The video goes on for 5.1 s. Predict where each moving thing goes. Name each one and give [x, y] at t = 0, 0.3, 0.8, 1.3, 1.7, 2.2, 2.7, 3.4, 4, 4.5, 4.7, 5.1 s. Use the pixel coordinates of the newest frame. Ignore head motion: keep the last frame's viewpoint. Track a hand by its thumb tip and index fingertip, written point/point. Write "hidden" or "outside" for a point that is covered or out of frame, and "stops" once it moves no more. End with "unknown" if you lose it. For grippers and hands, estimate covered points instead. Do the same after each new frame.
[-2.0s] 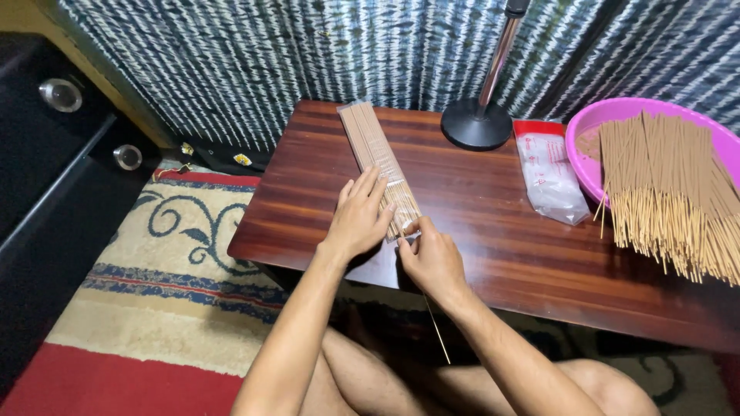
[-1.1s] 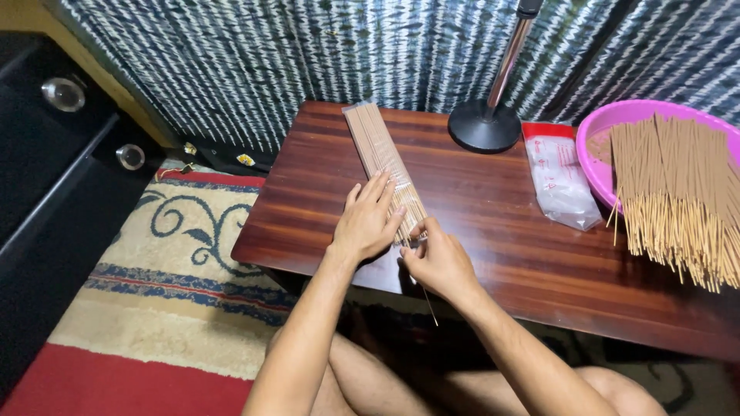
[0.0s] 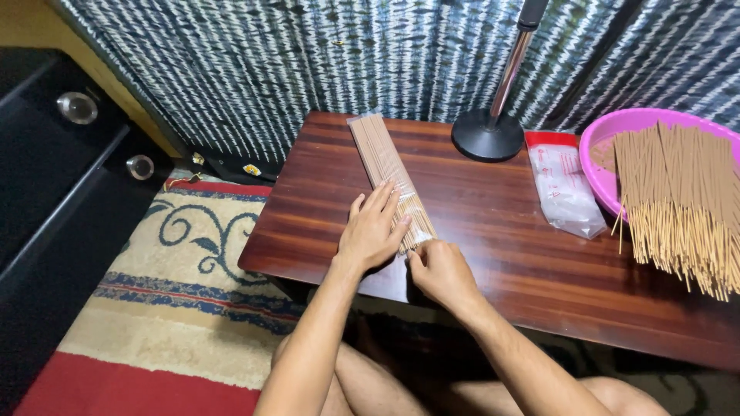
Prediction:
clear plastic packet of incense sticks: [391, 181] [391, 181] [392, 182] [390, 183] [391, 182] [390, 182] [390, 181] [391, 183] [397, 198] [413, 219] stops
left hand: [408, 220]/[397, 193] [408, 220]/[398, 193] [409, 221]/[398, 193] [407, 221]/[398, 193] [407, 221]/[398, 194] [408, 221]/[398, 194] [408, 221]/[399, 194] [409, 220]/[401, 194] [416, 236]/[410, 213] [369, 179]/[365, 162] stops
right hand: [412, 256]/[419, 269] [414, 267]/[423, 278] [416, 259]/[422, 271] [415, 252]/[423, 265] [416, 263]/[423, 263] [413, 254]/[424, 251] [414, 253]/[435, 244] [413, 256]/[435, 242] [425, 236]/[439, 224] [436, 231]/[439, 224] stops

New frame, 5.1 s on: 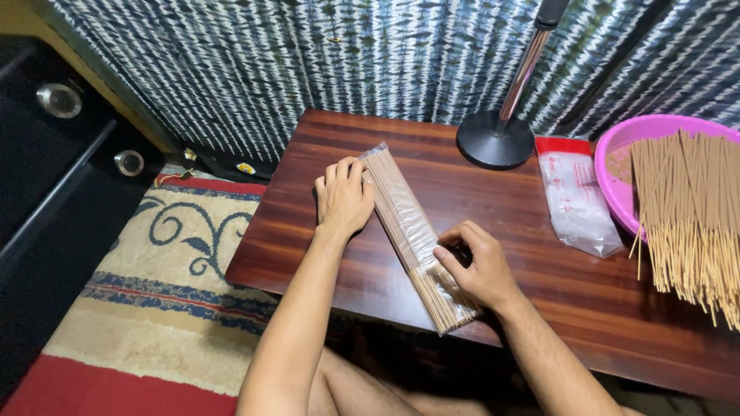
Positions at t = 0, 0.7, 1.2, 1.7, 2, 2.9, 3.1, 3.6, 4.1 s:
clear plastic packet of incense sticks: [414, 233] [414, 233] [412, 235] [411, 236] [406, 220] [401, 201] [401, 201] [400, 200] [397, 193]
left hand: [369, 183]/[366, 170] [370, 183]/[368, 164] [369, 184]/[369, 163] [393, 206]/[386, 172] [407, 208]/[389, 166] [417, 223]/[412, 181] [418, 225]/[415, 184] [416, 224]/[413, 183] [420, 224]/[419, 186]
right hand: [435, 252]/[441, 242] [435, 253]/[440, 243] [434, 256]/[439, 244] [430, 261]/[439, 244] [437, 256]/[445, 241] [432, 292]/[429, 234] [424, 292]/[429, 232] [419, 288]/[431, 230] [449, 271]/[446, 233]

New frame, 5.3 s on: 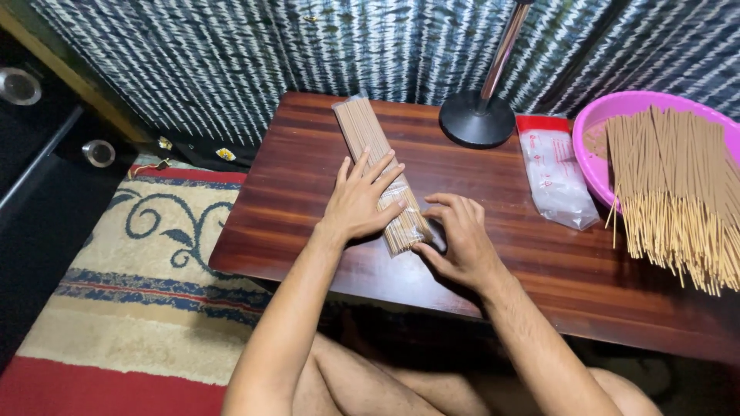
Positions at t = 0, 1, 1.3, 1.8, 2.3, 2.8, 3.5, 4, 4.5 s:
single incense stick: hidden [624, 201] [651, 178] [629, 185] [441, 166] [360, 203] [389, 246] [464, 341] [470, 349]
left hand: [403, 205]/[401, 169] [543, 233]/[526, 233] [604, 219]/[578, 230] [568, 243]/[553, 253] [447, 281]/[437, 287] [375, 211]/[383, 196] [357, 203]/[363, 191] [393, 253]/[381, 238] [392, 246]/[387, 244]
right hand: [412, 247]/[422, 215] [583, 273]/[595, 292] [580, 276]/[594, 286] [581, 265]/[585, 269] [442, 250]/[438, 239] [439, 285]/[424, 288] [439, 289]/[427, 287] [433, 282]/[429, 276] [434, 303]/[436, 295]

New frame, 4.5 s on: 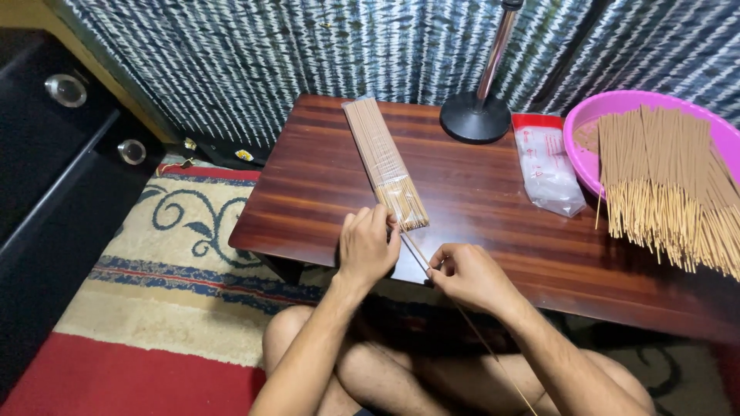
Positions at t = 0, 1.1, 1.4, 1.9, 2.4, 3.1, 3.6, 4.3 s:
single incense stick: [465, 314] [454, 311] [447, 316] [438, 291] [424, 264] [406, 232] [400, 220] hidden
left hand: [396, 227]/[391, 223] [408, 225]/[389, 227] [410, 227]/[395, 229] [410, 230]/[396, 232] [397, 195]/[390, 171] [396, 195]/[378, 167] stops
right hand: [433, 277]/[436, 271] [414, 245]/[412, 241] [419, 266]/[420, 249] [420, 268]/[422, 254] [413, 246]/[420, 234] [405, 237]/[410, 224] [410, 247]/[412, 232] [400, 237]/[408, 245]

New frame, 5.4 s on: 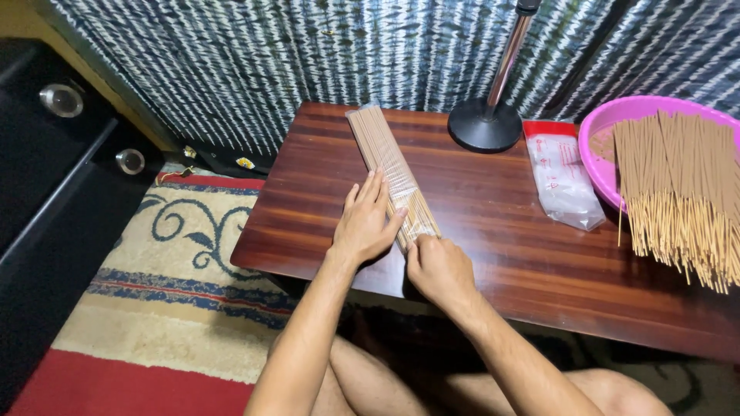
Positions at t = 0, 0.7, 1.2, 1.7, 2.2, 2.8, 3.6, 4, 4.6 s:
single incense stick: [620, 186] [620, 186] [620, 186] [620, 186] [620, 186] [620, 186] [629, 182] [617, 173] [406, 148]
left hand: [404, 211]/[385, 182] [404, 213]/[385, 183] [404, 212]/[385, 182] [405, 213]/[385, 182] [405, 213]/[387, 182] [406, 214]/[389, 180] [615, 234]/[603, 244] [573, 251]/[565, 260] [411, 252]/[413, 258]
right hand: [413, 248]/[421, 259] [416, 248]/[429, 232] [414, 253]/[430, 224] [415, 250]/[432, 221] [417, 249]/[433, 221] [477, 244]/[484, 231] [611, 277]/[610, 286] [602, 279]/[603, 285] [435, 251]/[429, 248]

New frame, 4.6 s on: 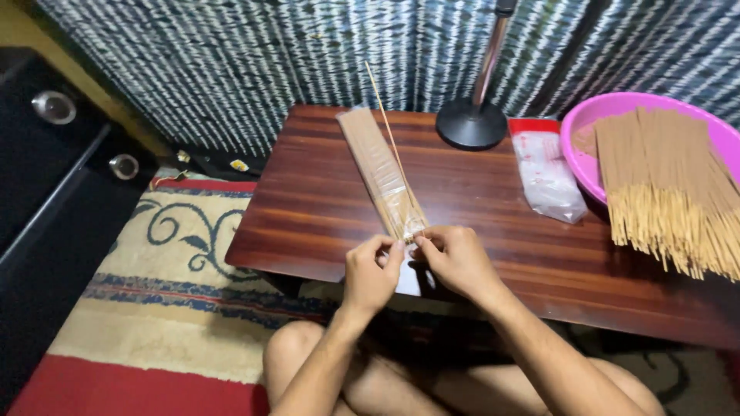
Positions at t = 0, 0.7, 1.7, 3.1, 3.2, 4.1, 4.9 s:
single incense stick: [390, 144] [351, 198] [419, 257] [459, 323] [459, 322] [438, 319] [412, 277]
left hand: [397, 245]/[399, 250] [389, 212]/[386, 209] [374, 214]/[382, 208] [389, 238]/[385, 237] [387, 237]/[384, 237] [391, 232]/[377, 234] [382, 219]/[372, 219]
right hand: [420, 243]/[414, 241] [406, 242]/[405, 222] [419, 260]/[412, 253] [421, 273]/[424, 268] [421, 271]/[423, 267] [412, 273]/[410, 262] [401, 257]/[403, 246]

